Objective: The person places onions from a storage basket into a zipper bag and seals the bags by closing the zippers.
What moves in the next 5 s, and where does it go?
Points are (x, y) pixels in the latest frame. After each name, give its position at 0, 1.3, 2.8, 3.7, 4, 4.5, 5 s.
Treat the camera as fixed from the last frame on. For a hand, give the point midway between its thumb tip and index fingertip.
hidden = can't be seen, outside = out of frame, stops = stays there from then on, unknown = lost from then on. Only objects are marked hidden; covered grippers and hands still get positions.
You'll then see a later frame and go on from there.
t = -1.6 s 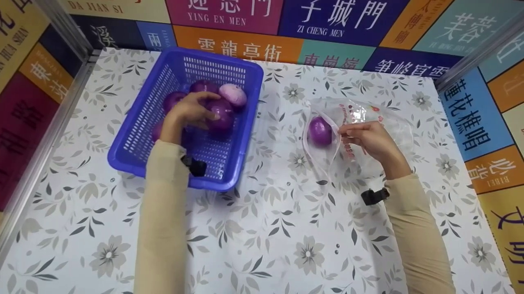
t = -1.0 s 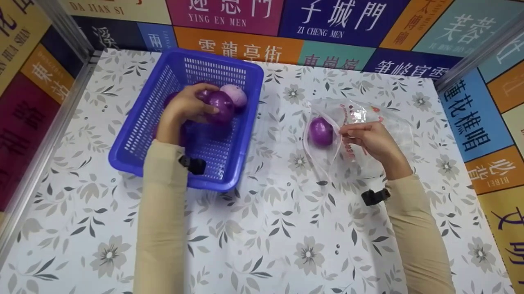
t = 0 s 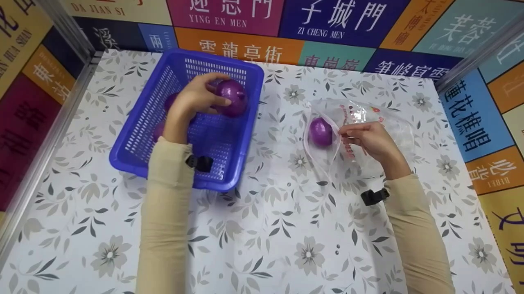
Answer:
purple onion: (231, 97) (264, 103) (299, 126) (306, 132) (309, 134) (311, 137) (313, 137)
purple onion: (321, 132) (321, 132) (321, 132) (324, 132) (326, 130) (331, 128) (332, 126)
left hand: (237, 88) (269, 93) (305, 116) (309, 123) (313, 124) (312, 127) (311, 129)

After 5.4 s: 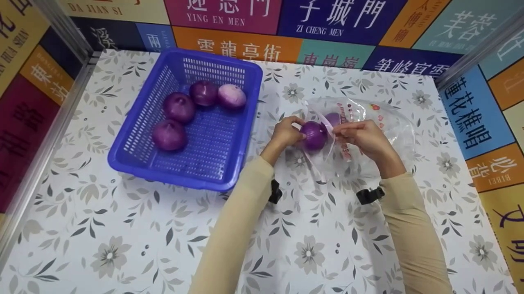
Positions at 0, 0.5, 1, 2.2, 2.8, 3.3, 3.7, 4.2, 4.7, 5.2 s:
purple onion: (314, 136) (317, 137) (319, 139) (322, 139) stops
left hand: (309, 128) (312, 131) (314, 132) (318, 131) (318, 131) (319, 121) (315, 108) (307, 94) (292, 82) (269, 77)

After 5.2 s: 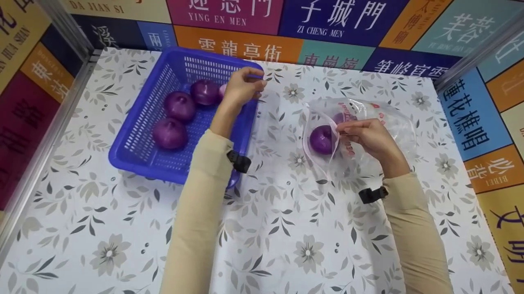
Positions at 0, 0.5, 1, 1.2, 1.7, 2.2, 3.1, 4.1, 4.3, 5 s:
pale peeled onion: (224, 91) (224, 91) (224, 91) (224, 91) (224, 91) (224, 91) (224, 91) (233, 97) stops
left hand: (270, 77) (247, 76) (227, 81) (223, 85) (226, 89) (231, 92) (229, 92) (232, 91) stops

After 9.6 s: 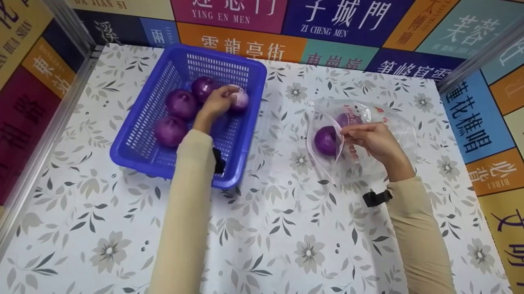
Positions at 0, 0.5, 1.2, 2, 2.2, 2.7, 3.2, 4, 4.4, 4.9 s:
pale peeled onion: (237, 99) (236, 98) (235, 100) (233, 105) (233, 105) (233, 105) (232, 100) (230, 89) (238, 87) (247, 87)
left hand: (242, 91) (242, 94) (237, 90) (238, 95) (238, 97) (239, 97) (237, 91) (234, 80) (242, 78) (250, 78)

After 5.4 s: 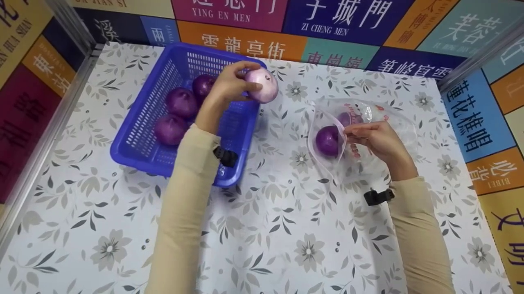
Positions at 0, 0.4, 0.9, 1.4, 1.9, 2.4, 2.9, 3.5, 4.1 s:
purple onion: (328, 140) (328, 140) (328, 140) (328, 140) (328, 140) (328, 140) (331, 141) (337, 144) (339, 144)
pale peeled onion: (261, 85) (274, 93) (283, 100) (292, 108) (302, 119) (309, 128) (311, 131) (314, 134) (315, 135)
left hand: (265, 76) (279, 82) (288, 90) (298, 98) (307, 109) (312, 118) (313, 121) (315, 124) (315, 127)

